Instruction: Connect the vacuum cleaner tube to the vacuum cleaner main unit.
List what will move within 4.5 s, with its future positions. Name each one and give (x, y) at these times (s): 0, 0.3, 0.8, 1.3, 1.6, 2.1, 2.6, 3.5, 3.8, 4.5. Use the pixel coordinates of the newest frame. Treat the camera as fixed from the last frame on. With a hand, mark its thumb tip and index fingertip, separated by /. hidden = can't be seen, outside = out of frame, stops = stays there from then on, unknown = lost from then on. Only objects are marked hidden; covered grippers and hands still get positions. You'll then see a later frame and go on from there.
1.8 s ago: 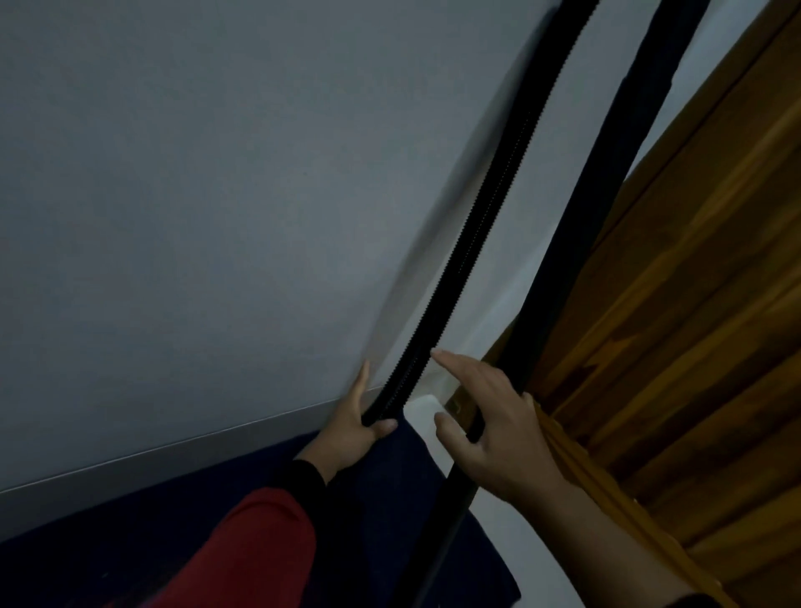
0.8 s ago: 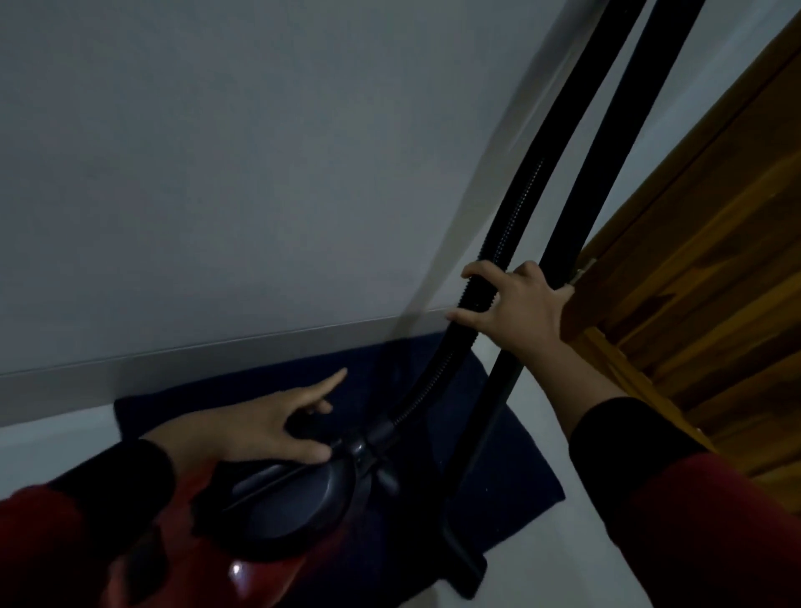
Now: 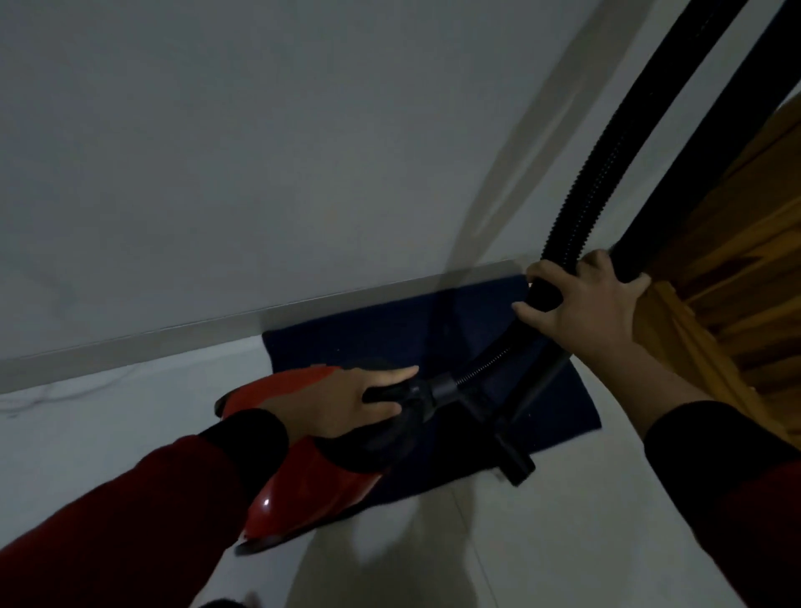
red and black vacuum cleaner body: (323, 451) outside hidden hidden hidden hidden hidden hidden hidden hidden
black vacuum tube with floor nozzle: (632, 251) outside hidden hidden hidden hidden hidden hidden hidden hidden
black ribbed vacuum hose: (598, 182) (758, 63) hidden hidden hidden hidden hidden hidden hidden hidden
left hand: (402, 403)/(419, 363) (339, 563)/(387, 453) unknown
right hand: (519, 301)/(540, 283) (576, 337)/(609, 301) unknown

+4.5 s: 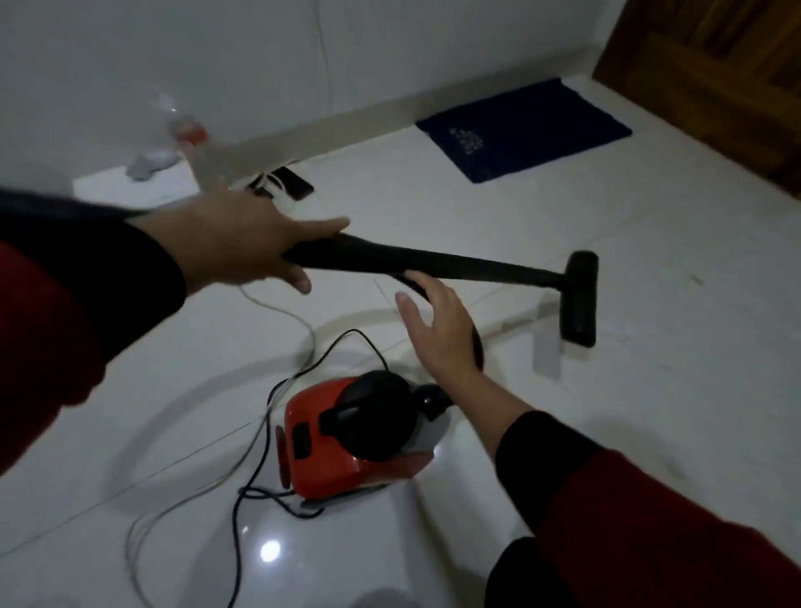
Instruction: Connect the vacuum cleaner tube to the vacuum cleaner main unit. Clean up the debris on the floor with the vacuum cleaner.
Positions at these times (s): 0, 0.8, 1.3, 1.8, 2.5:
black vacuum tube with floor nozzle: (357, 256) (270, 467) (284, 497) (337, 493) (325, 451)
black ribbed vacuum hose: (476, 345) (63, 312) (101, 336) (139, 323) (138, 307)
left hand: (317, 286)/(346, 218) (198, 535)/(239, 400) (223, 579)/(276, 459) outside/(340, 462) (269, 531)/(322, 417)
right hand: (396, 289)/(409, 260) (341, 387)/(378, 406) (343, 427)/(382, 424) (353, 425)/(412, 407) (367, 393)/(419, 394)

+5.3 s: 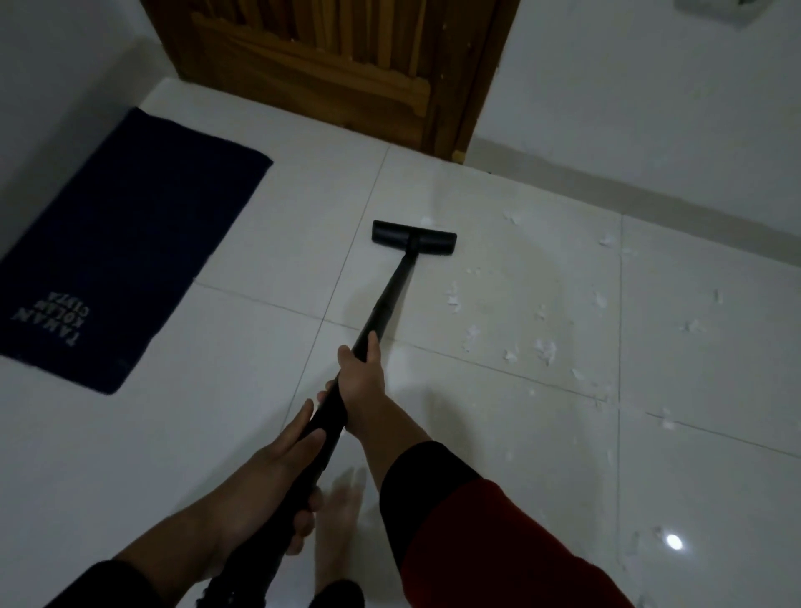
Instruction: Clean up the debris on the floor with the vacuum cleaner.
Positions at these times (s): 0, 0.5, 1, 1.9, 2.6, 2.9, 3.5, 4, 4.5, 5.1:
black vacuum tube with floor nozzle: (340, 395) (357, 273) (392, 246) (427, 284) (426, 412) (423, 469) (364, 576) outside outside outside
black ribbed vacuum hose: (225, 592) (257, 415) (312, 368) (333, 414) outside outside outside outside outside outside
right hand: (341, 348)/(368, 332) (356, 244)/(383, 240) (399, 210)/(424, 212) (434, 249)/(457, 254) (422, 359)/(447, 349) (421, 405)/(447, 391) (376, 487)/(412, 462) (350, 575)/(393, 540) outside outside

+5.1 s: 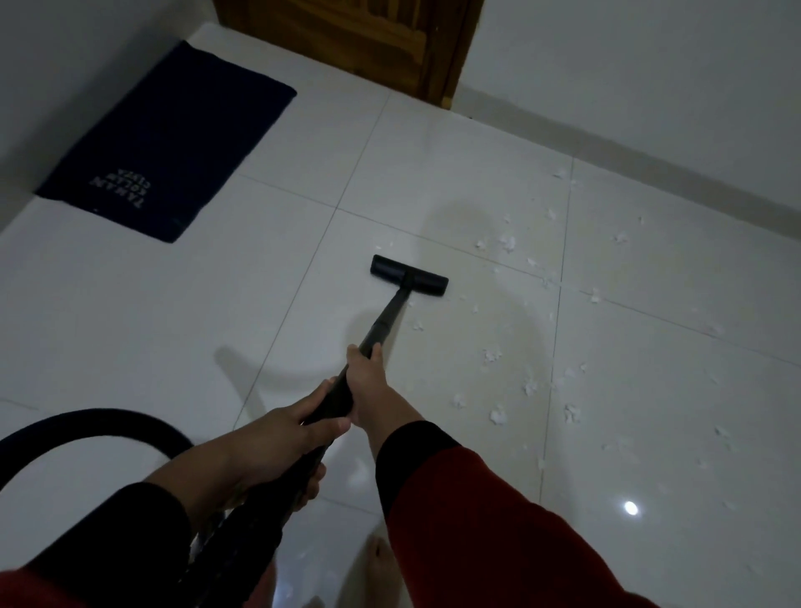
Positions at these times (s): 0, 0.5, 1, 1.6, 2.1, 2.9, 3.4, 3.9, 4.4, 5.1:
black vacuum tube with floor nozzle: (345, 386) (315, 444) (276, 560) outside outside outside outside outside outside outside
black ribbed vacuum hose: (75, 424) (17, 481) outside outside outside outside outside outside outside outside
left hand: (352, 416)/(341, 365) (309, 494)/(307, 427) outside/(265, 556) outside outside outside outside outside outside outside
right hand: (349, 346)/(375, 340) (326, 391)/(356, 381) (295, 490)/(334, 469) (279, 567)/(324, 528) (284, 598)/(329, 557) outside outside outside outside (476, 572)/(479, 548)

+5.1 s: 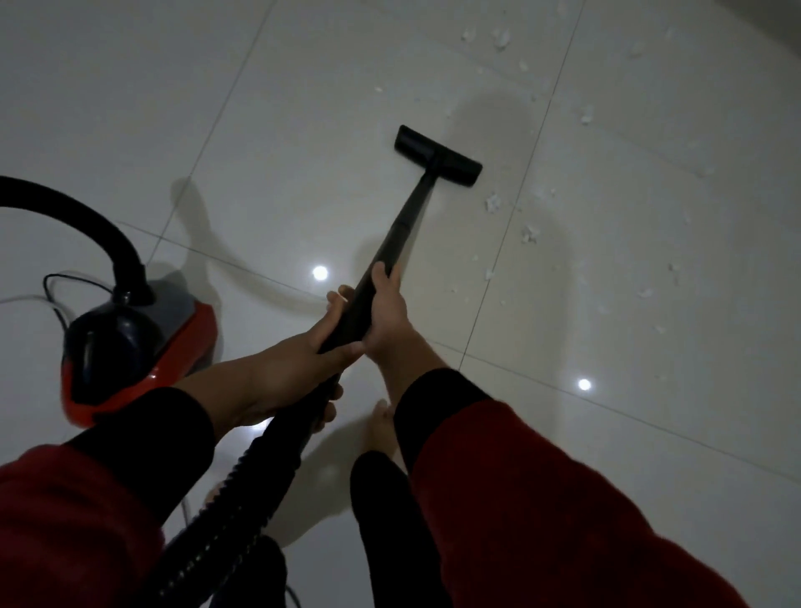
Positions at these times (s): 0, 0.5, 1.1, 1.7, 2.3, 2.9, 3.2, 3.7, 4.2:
black vacuum tube with floor nozzle: (363, 301) (384, 222) (370, 152) (434, 67) outside outside outside outside outside
black ribbed vacuum hose: (219, 533) (262, 411) (238, 302) (328, 190) (382, 78) outside outside outside outside
left hand: (368, 341)/(351, 282) (395, 243)/(363, 195) (370, 149)/(361, 117) (441, 56)/(437, 28) outside outside outside outside outside
right hand: (371, 265)/(386, 264) (393, 186)/(407, 183) (385, 120)/(402, 125) (440, 43)/(456, 52) outside outside outside outside outside

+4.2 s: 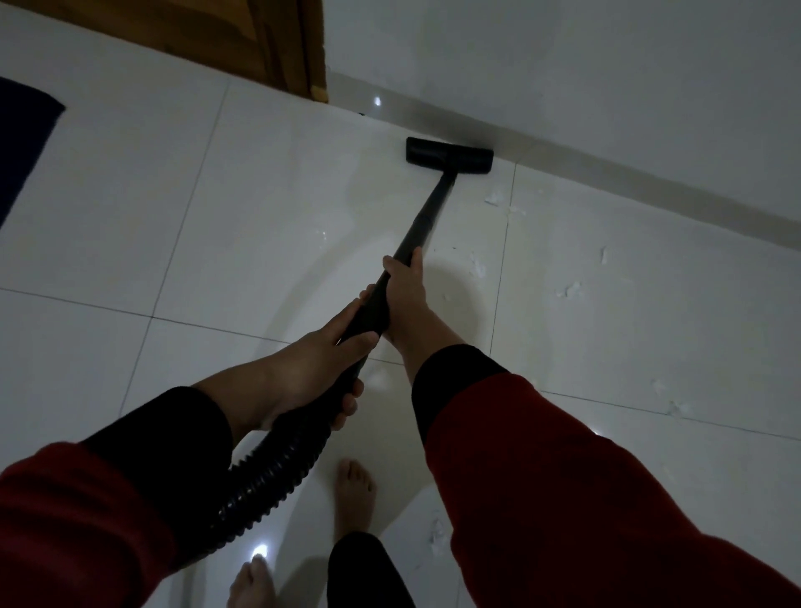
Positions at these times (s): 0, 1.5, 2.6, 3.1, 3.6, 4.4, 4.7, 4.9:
black vacuum tube with floor nozzle: (378, 305) (392, 417) (375, 583) outside outside outside outside outside
black ribbed vacuum hose: (257, 489) outside outside outside outside outside outside outside
left hand: (378, 330)/(376, 284) (392, 470)/(397, 408) outside/(376, 584) outside outside outside outside outside
right hand: (383, 265)/(412, 251) (403, 367)/(432, 347) (387, 520)/(422, 476) outside/(417, 578) outside outside outside outside

